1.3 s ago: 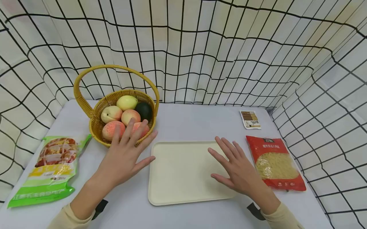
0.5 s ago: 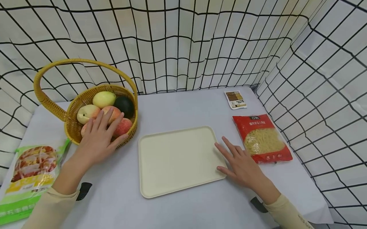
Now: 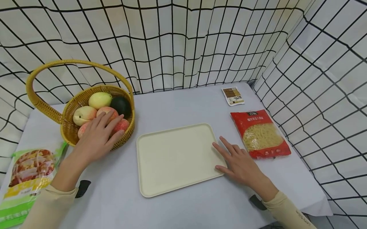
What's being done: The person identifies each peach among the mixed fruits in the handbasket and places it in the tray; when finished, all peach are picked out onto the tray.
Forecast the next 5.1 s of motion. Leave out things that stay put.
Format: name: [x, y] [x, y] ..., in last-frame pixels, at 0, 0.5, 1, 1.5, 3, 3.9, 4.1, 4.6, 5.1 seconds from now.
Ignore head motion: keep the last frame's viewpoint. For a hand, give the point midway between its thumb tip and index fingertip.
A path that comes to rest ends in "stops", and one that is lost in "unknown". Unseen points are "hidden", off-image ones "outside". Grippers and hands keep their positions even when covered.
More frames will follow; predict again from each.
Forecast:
pink speckled peach: [119, 127] [119, 127] [119, 127] [119, 128] [108, 123] [106, 124] [106, 124] [108, 125] [111, 127]
left hand: [118, 124] [118, 126] [119, 127] [118, 127] [108, 121] [106, 122] [106, 121] [109, 123] [111, 124]

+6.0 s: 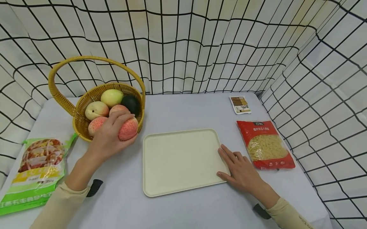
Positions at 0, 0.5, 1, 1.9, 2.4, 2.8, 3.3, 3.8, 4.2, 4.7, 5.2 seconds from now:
pink speckled peach: [127, 128] [135, 132] [141, 135] [149, 141] [152, 143] [155, 145] [157, 149] [158, 149] [159, 149] [161, 146] [161, 145]
left hand: [128, 126] [136, 131] [142, 134] [151, 140] [153, 142] [155, 145] [157, 148] [159, 148] [159, 149] [160, 146] [161, 145]

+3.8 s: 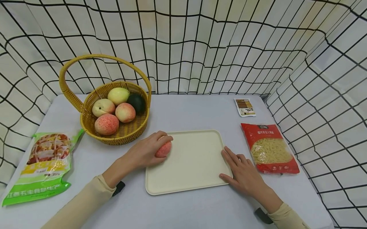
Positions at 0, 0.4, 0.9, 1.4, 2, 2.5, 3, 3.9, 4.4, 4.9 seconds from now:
left hand: [163, 147] [163, 148] [164, 145] [165, 144] [165, 141] [157, 137] [149, 129] [131, 112] [127, 111] [127, 110]

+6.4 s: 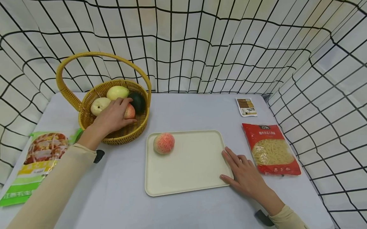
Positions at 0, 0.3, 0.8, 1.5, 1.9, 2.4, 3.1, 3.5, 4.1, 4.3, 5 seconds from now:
pink speckled peach: [126, 112] [125, 112] [126, 112] [126, 112] [126, 112] [126, 111] [127, 111] [129, 112] [137, 113] [142, 115] [158, 117]
left hand: [128, 111] [127, 112] [126, 111] [127, 110] [127, 112] [127, 111] [129, 112] [130, 112] [138, 113] [144, 116] [158, 119]

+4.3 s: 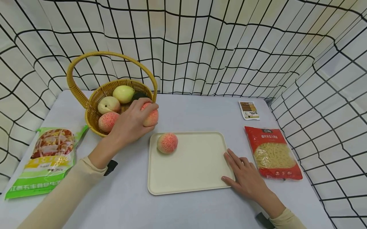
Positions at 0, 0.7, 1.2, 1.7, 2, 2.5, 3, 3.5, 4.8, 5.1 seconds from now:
pink speckled peach: [149, 114] [164, 117] [174, 119] [181, 123] [186, 125] [194, 130] [199, 138] [201, 141] [201, 146] [199, 146]
left hand: [149, 115] [163, 119] [174, 122] [181, 124] [185, 126] [193, 132] [198, 140] [201, 143] [203, 149] [203, 148]

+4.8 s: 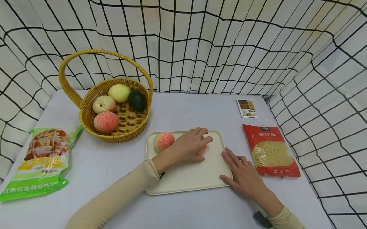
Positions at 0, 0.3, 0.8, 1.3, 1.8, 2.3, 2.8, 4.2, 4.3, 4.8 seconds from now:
left hand: [200, 148] [201, 148] [197, 141] [187, 134] [159, 117] [124, 106] [109, 100] stops

